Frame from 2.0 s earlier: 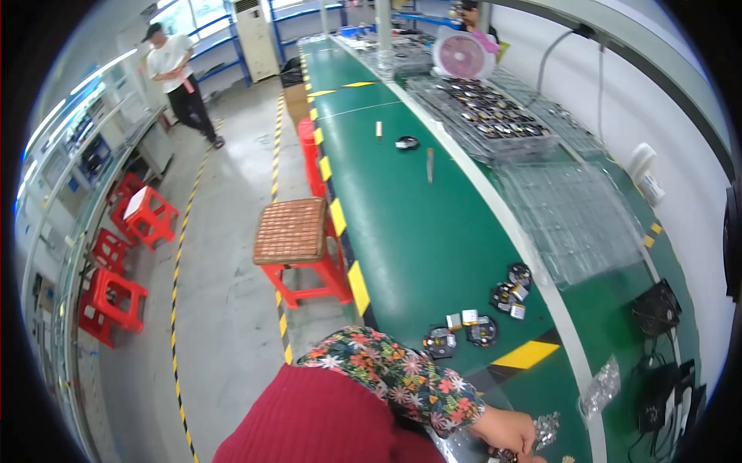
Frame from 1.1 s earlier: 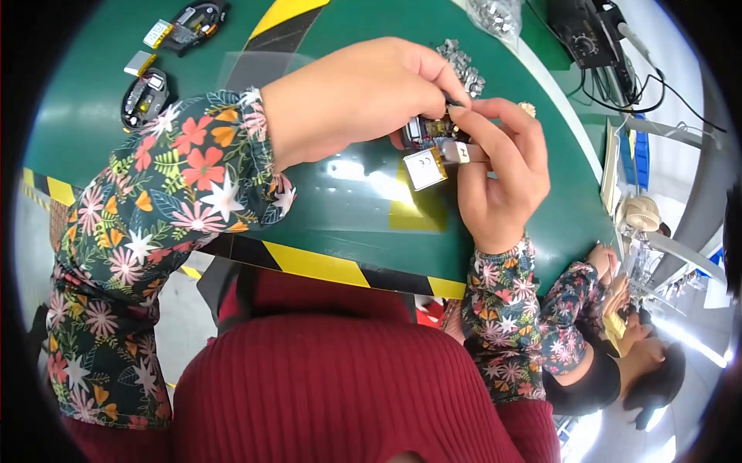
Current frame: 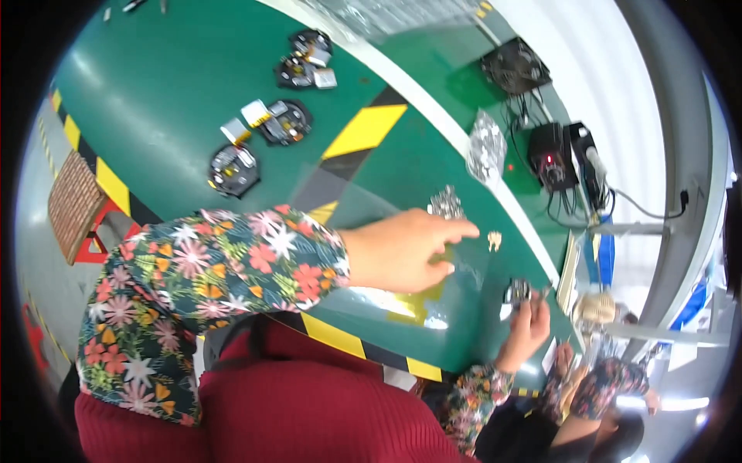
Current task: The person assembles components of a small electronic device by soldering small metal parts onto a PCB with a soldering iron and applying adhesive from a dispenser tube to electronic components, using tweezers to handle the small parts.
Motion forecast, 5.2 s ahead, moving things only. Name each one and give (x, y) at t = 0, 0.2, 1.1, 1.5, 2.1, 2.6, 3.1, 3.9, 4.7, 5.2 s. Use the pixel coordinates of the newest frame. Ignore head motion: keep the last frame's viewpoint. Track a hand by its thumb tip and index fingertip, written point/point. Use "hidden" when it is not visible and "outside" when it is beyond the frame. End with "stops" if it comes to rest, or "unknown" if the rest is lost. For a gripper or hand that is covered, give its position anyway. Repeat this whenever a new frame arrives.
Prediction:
metal tweezers: (538, 296) (539, 314) (472, 265) (510, 231) (514, 232) (534, 230) (468, 185) (485, 191) (457, 223) (453, 228)
round black electronic module with battery: (517, 293) (518, 323) hidden hidden hidden hidden (538, 336) hidden hidden hidden
round black electronic module with battery: (311, 46) (311, 46) (407, 165) (458, 243) (438, 242) (426, 256) (417, 272) (430, 241) (421, 235) (423, 236)
left hand: (451, 267)/(478, 231) (438, 173)/(453, 148) (375, 78)/(390, 52) (455, 257)/(507, 222) (435, 234)/(466, 217) (440, 249)/(448, 245) (424, 268)/(430, 262) (441, 237)/(451, 229) (429, 225)/(440, 219) (431, 225)/(440, 220)
right hand: (530, 302)/(535, 293) (541, 318)/(547, 311) (472, 258)/(477, 251) (471, 241)/(490, 220) (495, 238)/(483, 233) (527, 227)/(507, 223) (453, 195)/(461, 194) (466, 199)/(470, 201) (448, 229)/(456, 225) (450, 230)/(459, 226)

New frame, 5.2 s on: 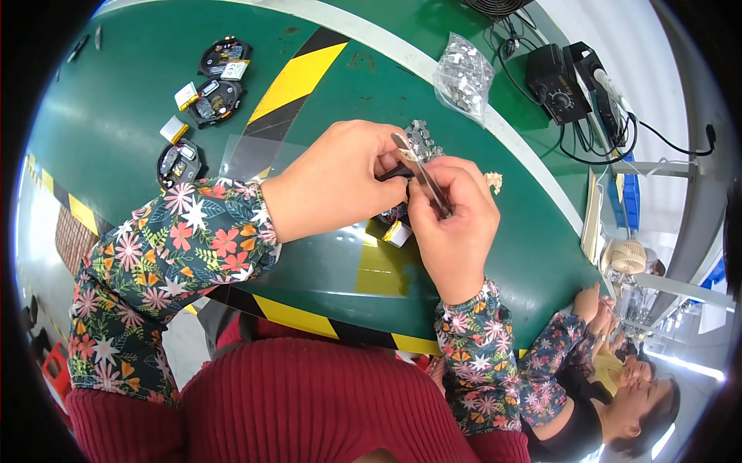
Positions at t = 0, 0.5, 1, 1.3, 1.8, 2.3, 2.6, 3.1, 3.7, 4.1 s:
metal tweezers: (427, 183) (436, 175) (458, 153) (506, 168) (508, 229) (494, 215) (492, 222) (491, 222) (492, 206) (484, 201)
round black electronic module with battery: (397, 197) (399, 196) (396, 190) (388, 189) (384, 216) (372, 225) (372, 232) (384, 230) (378, 232) (388, 239)
left hand: (400, 184)/(411, 175) (403, 182)/(413, 173) (406, 179)/(421, 169) (403, 178)/(417, 170) (391, 207)/(412, 201) (383, 218)/(401, 212) (377, 220)/(397, 217) (390, 217)/(404, 214) (386, 224)/(403, 219) (390, 228)/(413, 221)
right hand: (424, 186)/(434, 180) (422, 184)/(435, 179) (437, 176)/(440, 172) (508, 158)/(482, 158) (502, 224)/(492, 217) (481, 207)/(471, 199) (484, 213)/(473, 207) (481, 213)/(475, 198) (499, 201)/(491, 183) (493, 198)/(488, 173)

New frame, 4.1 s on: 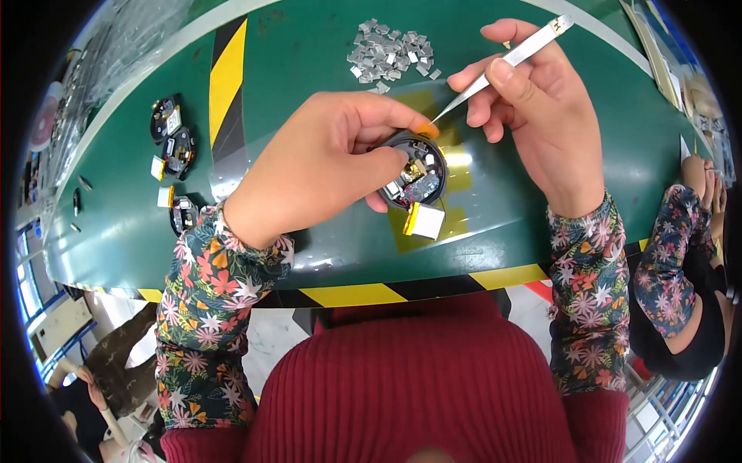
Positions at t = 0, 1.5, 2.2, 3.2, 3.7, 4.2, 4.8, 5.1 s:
metal tweezers: (502, 68) (605, 76) (452, 194) (468, 161) (618, 116) (612, 13) (542, 38) (431, 125)
round black electronic module with battery: (412, 171) (408, 176) (405, 169) (398, 155) (588, 121) (658, 164) stops
round black electronic module with battery: (166, 118) (166, 118) (166, 118) (166, 118) (166, 118) (185, 99) (400, 134) (405, 139)
left hand: (404, 159)/(433, 136) (414, 157)/(432, 144) (408, 158)/(431, 133) (402, 137)/(423, 115) (286, 67)/(295, 35) (172, 103)/(169, 89) (387, 128)/(409, 100) (397, 130)/(415, 91)
right hand: (507, 57)/(486, 33) (537, 97)/(516, 64) (472, 173)/(439, 149) (438, 165)/(437, 110) (621, 129)/(627, 108) (605, 34)/(608, 16) (493, 55)/(476, 72) (436, 112)/(426, 98)

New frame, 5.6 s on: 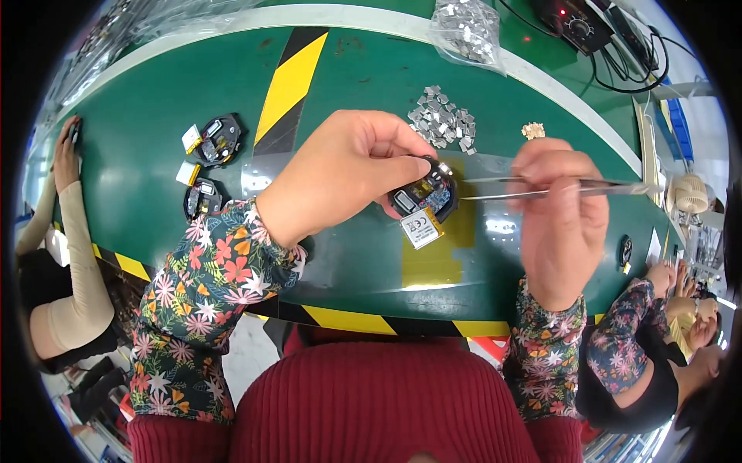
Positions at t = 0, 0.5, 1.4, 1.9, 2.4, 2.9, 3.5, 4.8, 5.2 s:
metal tweezers: (562, 189) (513, 191) (513, 195) (508, 205) (498, 220) (505, 211) (515, 185) (493, 139) (504, 134)
left hand: (431, 167)/(439, 159) (422, 148)/(436, 148) (423, 150)/(435, 149) (424, 148)/(436, 149) (429, 150)/(441, 150) (428, 159)/(439, 161) (429, 167)/(437, 167) (431, 174)/(436, 171) (427, 177)/(435, 174)
right hand: (560, 178)/(533, 170) (487, 188)/(483, 167) (482, 191)/(484, 172) (477, 196)/(478, 178) (469, 207)/(468, 189) (469, 198)/(471, 188) (478, 175)/(479, 128) (486, 131)/(455, 122) (505, 120)/(468, 114)

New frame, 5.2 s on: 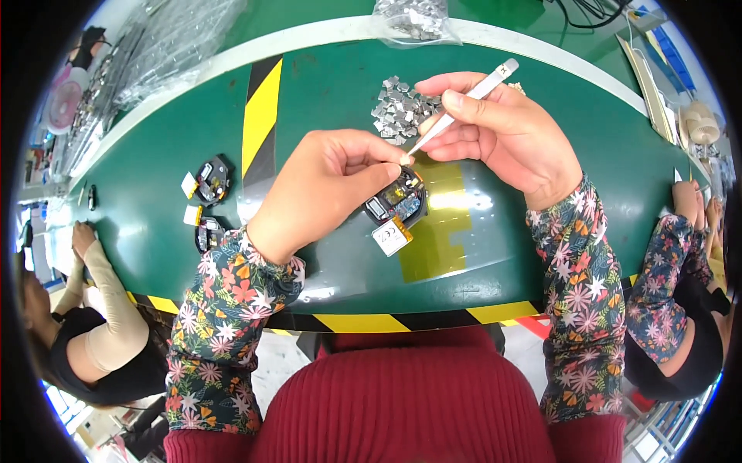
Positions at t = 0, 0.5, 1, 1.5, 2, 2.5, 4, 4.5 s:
metal tweezers: (464, 106) (555, 93) (548, 86) (546, 87) (558, 87) (572, 90) (508, 145) (490, 121)
round black electronic module with battery: (397, 197) (449, 169) (471, 130) (480, 132) (459, 120) (442, 115) (414, 184) (407, 181)
left hand: (401, 171)/(412, 166) (444, 150)/(467, 139) (471, 111)/(480, 106) (482, 109)/(488, 109) (461, 101)/(473, 100) (445, 97)/(461, 90) (414, 166)/(426, 154) (409, 162)/(420, 148)
right hand: (455, 92)/(425, 98) (574, 78)/(530, 83) (561, 70)/(520, 79) (555, 69)/(517, 77) (576, 72)/(536, 76) (594, 77)/(553, 77) (485, 153)/(477, 121) (484, 122)/(470, 106)

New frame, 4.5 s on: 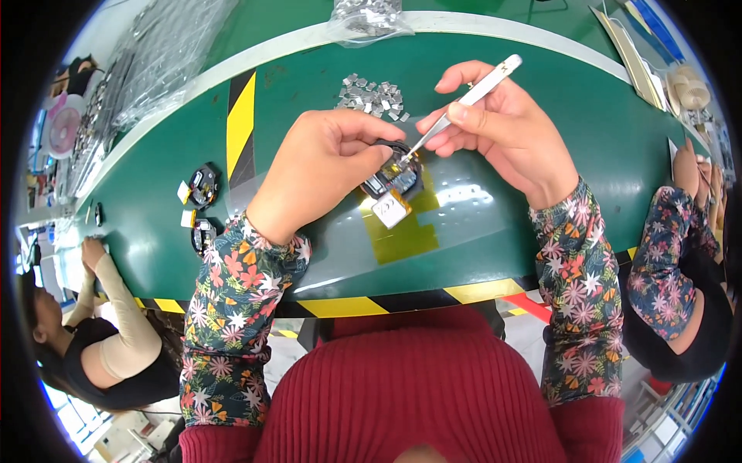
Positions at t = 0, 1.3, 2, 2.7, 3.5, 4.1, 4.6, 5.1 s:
metal tweezers: (465, 105) (521, 62) (518, 58) (517, 61) (547, 62) (428, 110) (434, 133) (468, 135)
round black electronic module with battery: (392, 172) (446, 122) (454, 122) (466, 123) (397, 130) (380, 182) (395, 184) (396, 191)
left hand: (391, 154)/(402, 139) (449, 103)/(455, 96) (453, 101)/(459, 97) (463, 101)/(467, 98) (400, 114)/(418, 98) (381, 173)/(397, 153) (398, 174)/(407, 155) (400, 179)/(407, 164)
right hand: (457, 106)/(444, 93) (516, 49)/(506, 56) (511, 47)/(501, 54) (524, 50)/(511, 58) (556, 52)/(535, 53) (439, 123)/(443, 111) (435, 132)/(441, 122) (434, 151)/(433, 142)

